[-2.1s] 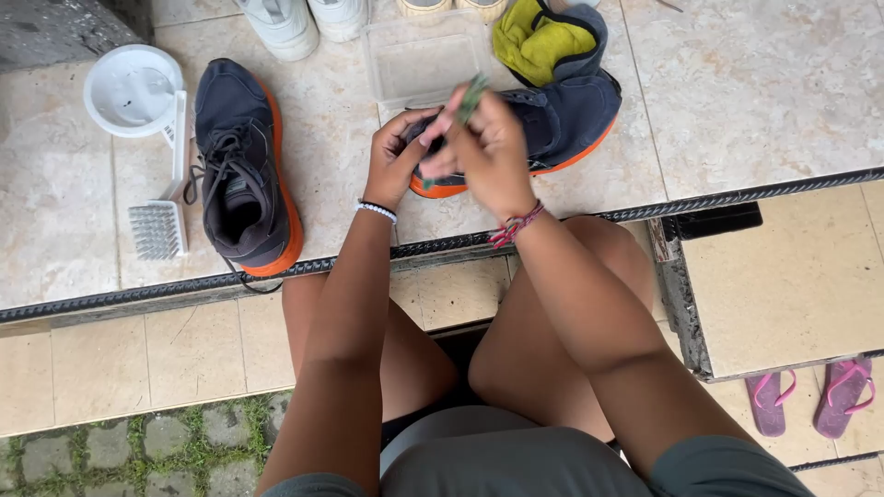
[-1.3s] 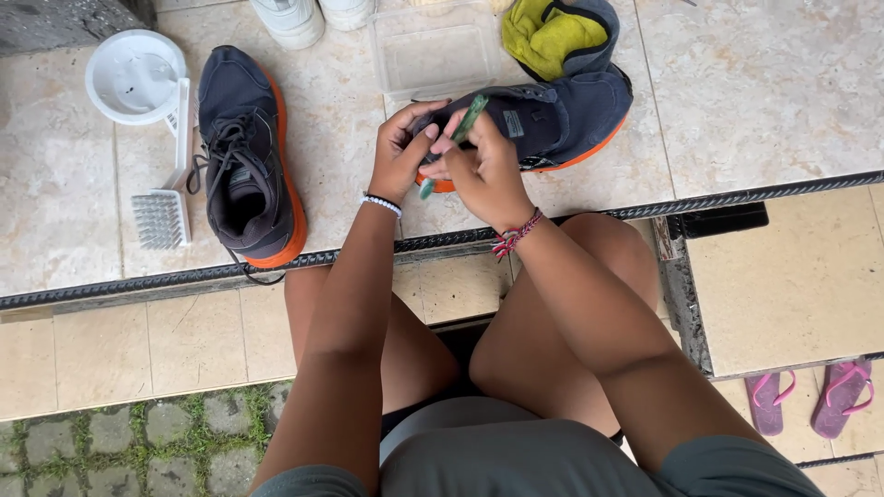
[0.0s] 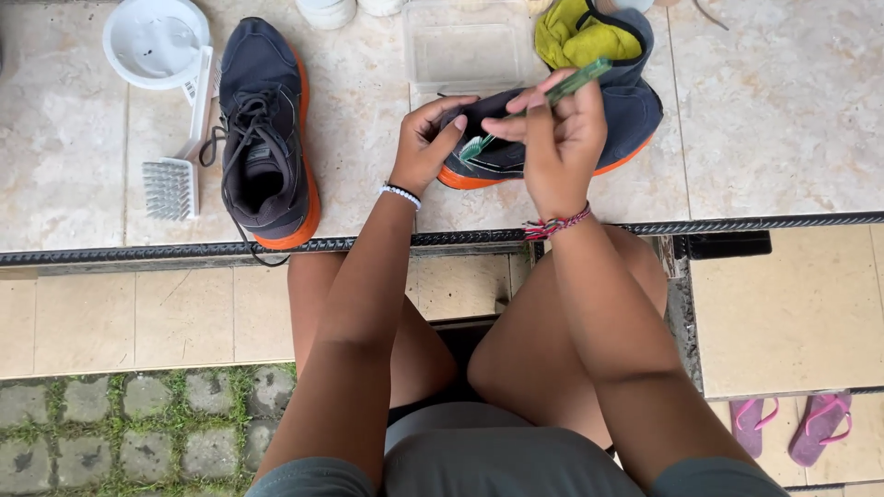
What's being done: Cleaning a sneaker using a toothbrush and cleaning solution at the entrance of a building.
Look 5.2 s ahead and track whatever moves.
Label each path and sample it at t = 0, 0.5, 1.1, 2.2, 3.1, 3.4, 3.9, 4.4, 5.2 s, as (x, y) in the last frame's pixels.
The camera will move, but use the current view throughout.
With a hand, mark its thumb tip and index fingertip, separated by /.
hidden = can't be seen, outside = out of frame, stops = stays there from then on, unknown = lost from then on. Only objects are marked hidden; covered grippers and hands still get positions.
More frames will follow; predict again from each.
green toothbrush: (537, 102) (492, 139) (498, 132) (480, 142) (551, 100) (560, 45) (556, 54) (575, 100) (527, 121)
left hand: (465, 118)/(474, 102) (468, 118)/(477, 102) (462, 119)/(478, 97) (463, 121)/(472, 100) (467, 120)/(479, 107) (463, 119)/(480, 105) (465, 118)/(483, 108) (474, 125)/(480, 134) (487, 129)/(467, 138)
right hand: (540, 97)/(542, 94) (482, 136)/(481, 143) (489, 131)/(487, 127) (472, 132)/(469, 130) (549, 84)/(558, 83) (573, 36)/(546, 30) (568, 46)/(549, 35) (604, 74)/(591, 60) (533, 108)/(531, 103)

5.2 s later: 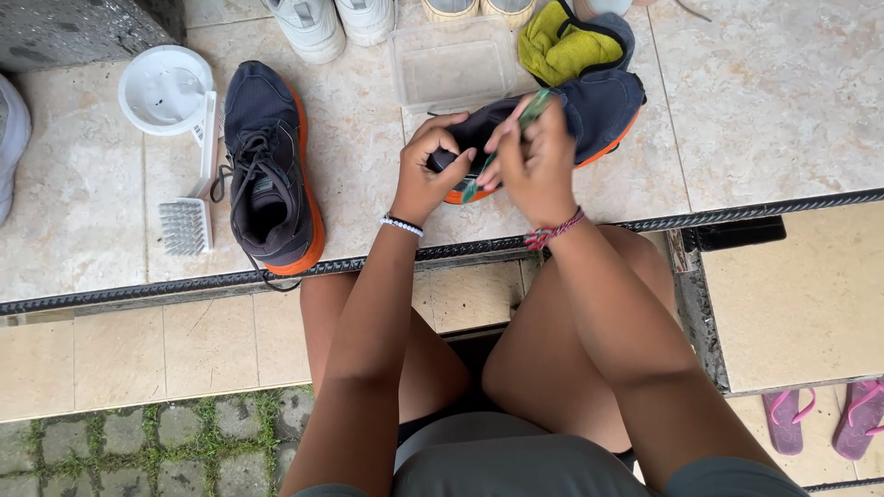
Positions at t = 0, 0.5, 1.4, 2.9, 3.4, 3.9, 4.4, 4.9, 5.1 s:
green toothbrush: (507, 139) (517, 129) (514, 127) (528, 122) (541, 112) (493, 142) (526, 109) (543, 103) (563, 89)
navy sneaker with orange sole: (539, 133) (537, 139) (537, 137) (539, 142) (539, 142) (542, 135) (543, 137) (522, 135) (520, 136)
left hand: (475, 148)/(456, 159) (472, 148)/(456, 157) (464, 141)/(454, 159) (465, 145)/(453, 160) (464, 146)/(454, 160) (471, 138)/(473, 136) (484, 154)/(472, 167) (471, 124)/(460, 145) (473, 131)/(459, 146)
right hand: (510, 127)/(509, 123) (531, 110)/(531, 99) (525, 106)/(531, 106) (542, 91)/(543, 88) (555, 99)/(562, 90) (491, 121)/(491, 117) (526, 85)/(528, 90) (566, 61)/(559, 70) (607, 46)/(593, 54)

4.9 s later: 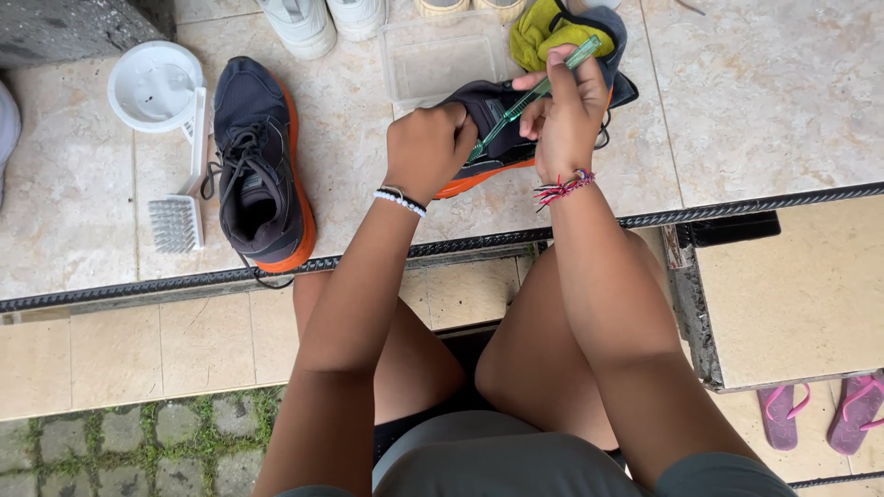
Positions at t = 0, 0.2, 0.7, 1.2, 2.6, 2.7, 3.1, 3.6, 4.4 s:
green toothbrush: (533, 97) (553, 83) (513, 70) (573, 71) (541, 100) (540, 100) (571, 93) (534, 101) (521, 121)
navy sneaker with orange sole: (514, 130) (513, 131) (511, 142) (510, 151) (516, 146) (514, 147) (516, 146) (509, 133) (509, 138)
left hand: (463, 119)/(452, 141) (465, 126)/(451, 141) (462, 148)/(454, 161) (475, 172)/(451, 166) (475, 182)/(470, 176) (482, 183)/(472, 175) (480, 177)/(471, 157) (485, 137)/(473, 150) (478, 147)/(473, 166)
right hand: (556, 54)/(549, 63) (597, 38)/(583, 47) (534, 49)/(512, 50) (641, 48)/(615, 43) (579, 71)/(571, 69) (572, 73)/(567, 66) (642, 75)/(620, 64) (572, 50)/(559, 65) (544, 81)/(537, 99)

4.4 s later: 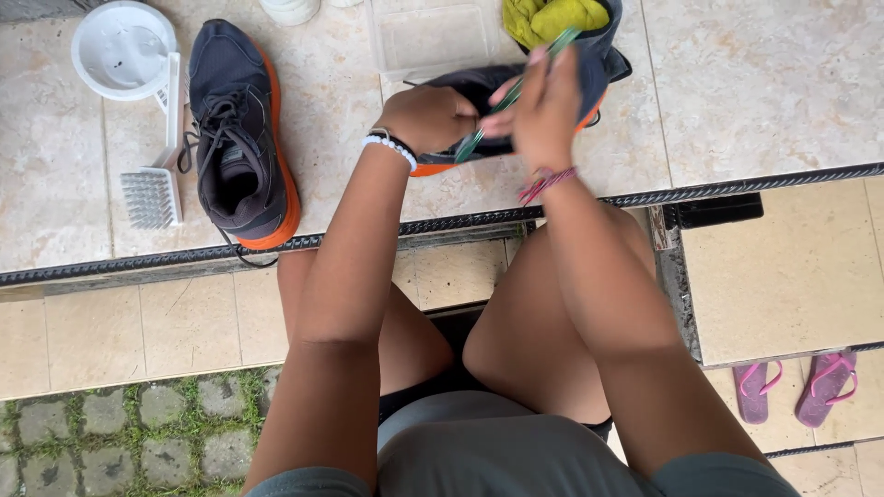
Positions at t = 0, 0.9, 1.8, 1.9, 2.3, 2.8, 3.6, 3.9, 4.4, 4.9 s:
green toothbrush: (515, 94) (536, 68) (513, 69) (533, 47) (534, 56) (546, 55) (542, 57) (530, 65) (508, 89) (546, 53)
navy sneaker with orange sole: (501, 113) (492, 98) (483, 99) (477, 94) (475, 90) (480, 90) (479, 91) (479, 94) (480, 109) (480, 109)
left hand: (469, 122)/(464, 142) (478, 109)/(453, 126) (483, 114)/(475, 119) (475, 104)/(471, 110) (475, 100)/(467, 106) (482, 100)/(467, 114) (482, 146)/(477, 113) (477, 140)/(478, 117) (476, 151)/(472, 135) (474, 154)/(470, 135)
right hand: (539, 51)/(532, 70) (564, 20)/(551, 34) (529, 24)/(523, 39) outside (559, 11)/(543, 24) (572, 15)/(560, 26) (562, 16)/(553, 24) (553, 26)/(539, 35) (515, 47)/(512, 64) (578, 1)/(561, 11)

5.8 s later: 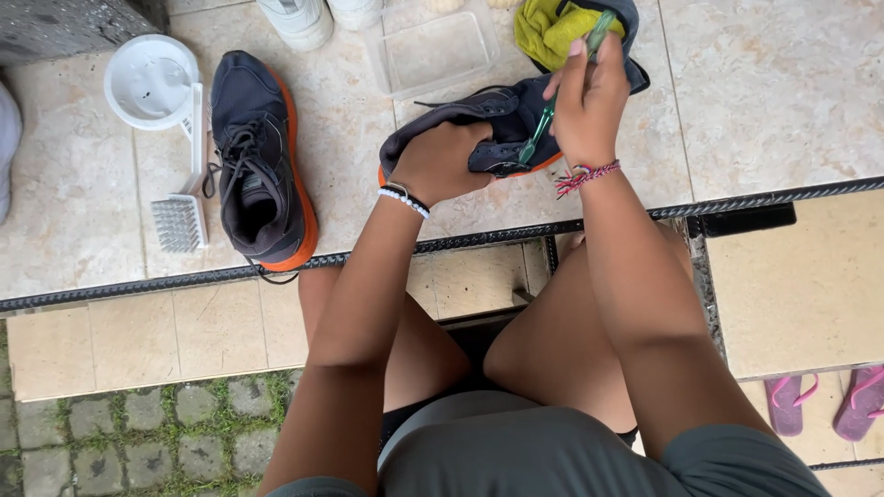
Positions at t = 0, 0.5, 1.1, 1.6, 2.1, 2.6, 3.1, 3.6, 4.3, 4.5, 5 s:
green toothbrush: (564, 88) (601, 73) (600, 41) (526, 51) (526, 51) (537, 57) (474, 67) (493, 59) (524, 71) (523, 87) (530, 89)
navy sneaker with orange sole: (495, 131) (494, 132) (510, 136) (512, 140) (503, 140) (497, 140) (490, 143) stops
left hand: (488, 176)/(488, 148) (460, 146)/(442, 141) (450, 127)/(453, 116) (499, 143)/(466, 173) (498, 118)/(459, 148) (501, 108)/(508, 100) (491, 115)/(501, 108) (484, 105)/(486, 99) (459, 84)/(487, 91) (448, 78)/(485, 100) (449, 81)/(487, 84)
right hand: (581, 45)/(576, 64) (639, 46)/(614, 47) (629, 34)/(609, 33) (534, 60)/(516, 62) (533, 33)/(519, 26) (547, 35)/(534, 35) (474, 64)/(455, 67) (498, 52)/(479, 54) (529, 77)/(503, 61) (527, 95)/(501, 85) (540, 88)/(512, 103)

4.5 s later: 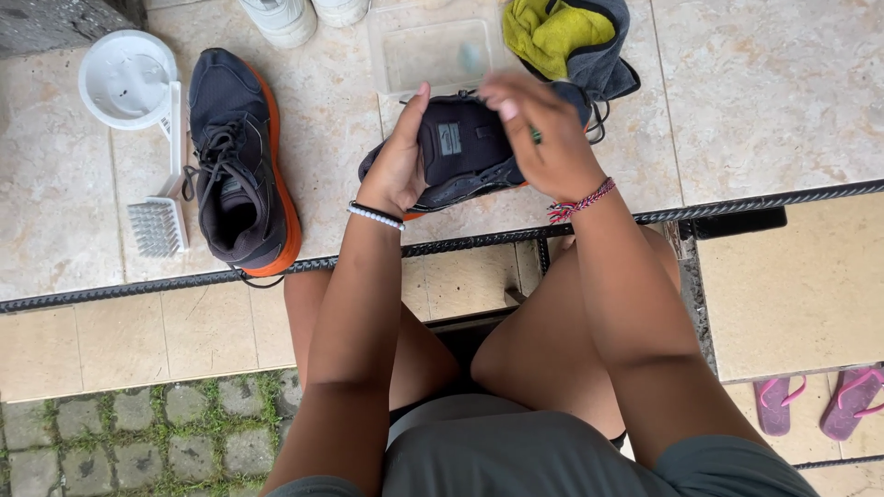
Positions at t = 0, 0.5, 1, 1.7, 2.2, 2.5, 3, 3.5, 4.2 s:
green toothbrush: (503, 97) (511, 98) (570, 61) (560, 75) (542, 86) (538, 91) (518, 103) (483, 133) (489, 118)
navy sneaker with orange sole: (472, 150) (470, 156) (475, 152) (478, 175) (475, 162) (473, 160) (470, 155) (478, 153) (480, 159)
left hand: (427, 87)/(466, 109) (427, 91)/(468, 92) (466, 137)/(472, 129) (525, 230)/(512, 183) (472, 158)/(502, 148) (462, 152)/(480, 124) (480, 154)/(473, 128) (473, 167)/(480, 151) (482, 163)/(496, 156)
right hand: (506, 106)/(481, 95) (521, 97)/(493, 112) (584, 51)/(597, 30) (593, 55)/(610, 53) (573, 66)/(591, 66) (566, 67)/(583, 64) (533, 77)/(555, 75) (492, 108)/(516, 98) (502, 91)/(522, 77)

